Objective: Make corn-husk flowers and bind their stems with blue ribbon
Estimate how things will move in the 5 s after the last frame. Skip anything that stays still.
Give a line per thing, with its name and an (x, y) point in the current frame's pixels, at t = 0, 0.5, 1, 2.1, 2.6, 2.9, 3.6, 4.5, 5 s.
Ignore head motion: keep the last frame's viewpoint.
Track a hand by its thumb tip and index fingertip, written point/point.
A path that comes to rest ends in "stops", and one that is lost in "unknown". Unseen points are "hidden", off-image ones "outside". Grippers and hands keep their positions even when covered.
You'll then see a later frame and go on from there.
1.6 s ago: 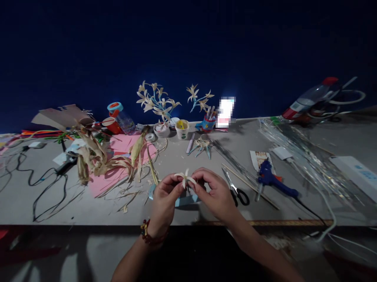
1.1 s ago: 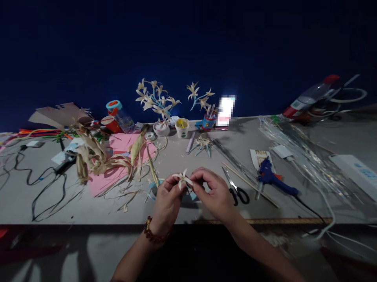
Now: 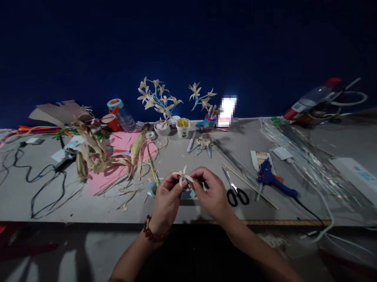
corn-husk flower: (183, 176) (184, 174) (182, 175) (182, 175) (181, 174) (182, 175) (181, 177) (179, 180) (176, 180)
light blue ribbon: (191, 192) (191, 190) (194, 181) (197, 181) (196, 180) (197, 181) (199, 183) (180, 196) (184, 189)
left hand: (186, 182)/(181, 179) (186, 179)/(182, 178) (184, 181)/(180, 176) (183, 178)/(179, 176) (181, 178)/(177, 175) (183, 178)/(179, 176) (182, 181)/(179, 177) (178, 184)/(174, 182) (175, 185)/(171, 182)
right hand: (192, 179)/(190, 181) (191, 178)/(191, 179) (189, 182)/(191, 182) (189, 179)/(192, 182) (187, 179)/(186, 180) (187, 180)/(187, 182) (188, 182)/(189, 182) (181, 185)/(185, 189) (180, 185)/(180, 188)

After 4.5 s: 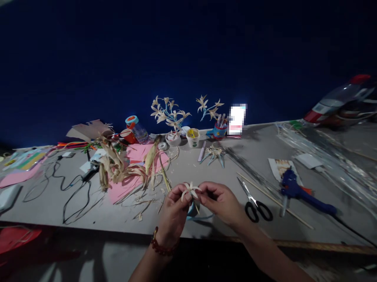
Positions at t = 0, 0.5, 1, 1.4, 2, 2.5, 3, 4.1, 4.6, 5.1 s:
light blue ribbon: (193, 207) (196, 201) (194, 209) (191, 209) (202, 202) (198, 207) (205, 201) (201, 215) (203, 205) (202, 211)
right hand: (193, 196)/(197, 200) (193, 196)/(192, 199) (192, 196)/(196, 201) (189, 199)/(199, 205) (196, 198)/(195, 200) (194, 198)/(195, 200) (196, 200)/(201, 199) stops

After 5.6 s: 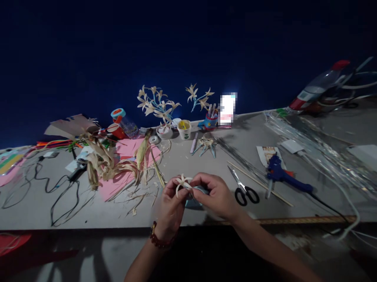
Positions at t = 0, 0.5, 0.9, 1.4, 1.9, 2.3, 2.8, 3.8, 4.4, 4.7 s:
light blue ribbon: (198, 190) (195, 200) (198, 197) (196, 201) (194, 203) (195, 196) (191, 202) (193, 203) (197, 199) (200, 194)
left hand: (185, 189)/(182, 183) (186, 190)/(184, 186) (187, 192)/(185, 192) (186, 193)/(184, 187) (187, 190)/(185, 190) (187, 188)/(184, 184) (185, 190)/(182, 190) (188, 191)/(186, 192) (189, 191)/(186, 189) (189, 189)/(186, 189)

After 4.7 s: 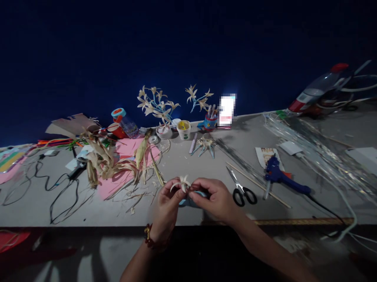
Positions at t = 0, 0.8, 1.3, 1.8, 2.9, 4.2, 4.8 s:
light blue ribbon: (197, 193) (191, 200) (198, 193) (197, 199) (199, 197) (198, 199) (198, 202)
right hand: (190, 193)/(191, 196) (189, 193)/(193, 195) (191, 194)/(195, 193) (193, 195)/(198, 195) (193, 198)/(200, 199) (192, 196)/(196, 198) (194, 198)/(199, 196)

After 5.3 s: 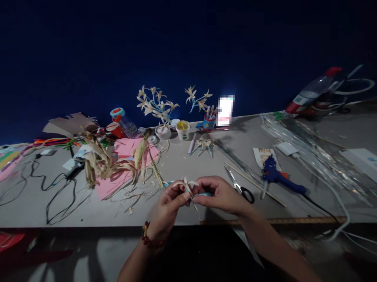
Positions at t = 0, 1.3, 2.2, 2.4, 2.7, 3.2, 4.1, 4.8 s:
corn-husk flower: (187, 186) (185, 186) (187, 191) (185, 193) (185, 195) (181, 198) (182, 196) (183, 201)
light blue ribbon: (199, 195) (195, 208) (197, 211) (195, 214) (195, 217) (194, 220) (194, 208) (196, 212)
left hand: (190, 193)/(187, 193) (188, 194)/(186, 196) (187, 200)/(185, 200) (185, 200)/(185, 199) (187, 203)/(184, 202) (186, 206)/(183, 208) (184, 205)/(182, 206) (187, 207)/(185, 209)
right hand: (193, 200)/(195, 197) (190, 200)/(195, 196) (189, 206)/(194, 204) (188, 207)/(193, 205) (188, 209)/(196, 207) (187, 215)/(190, 209) (187, 210)/(192, 209) (189, 217)/(193, 213)

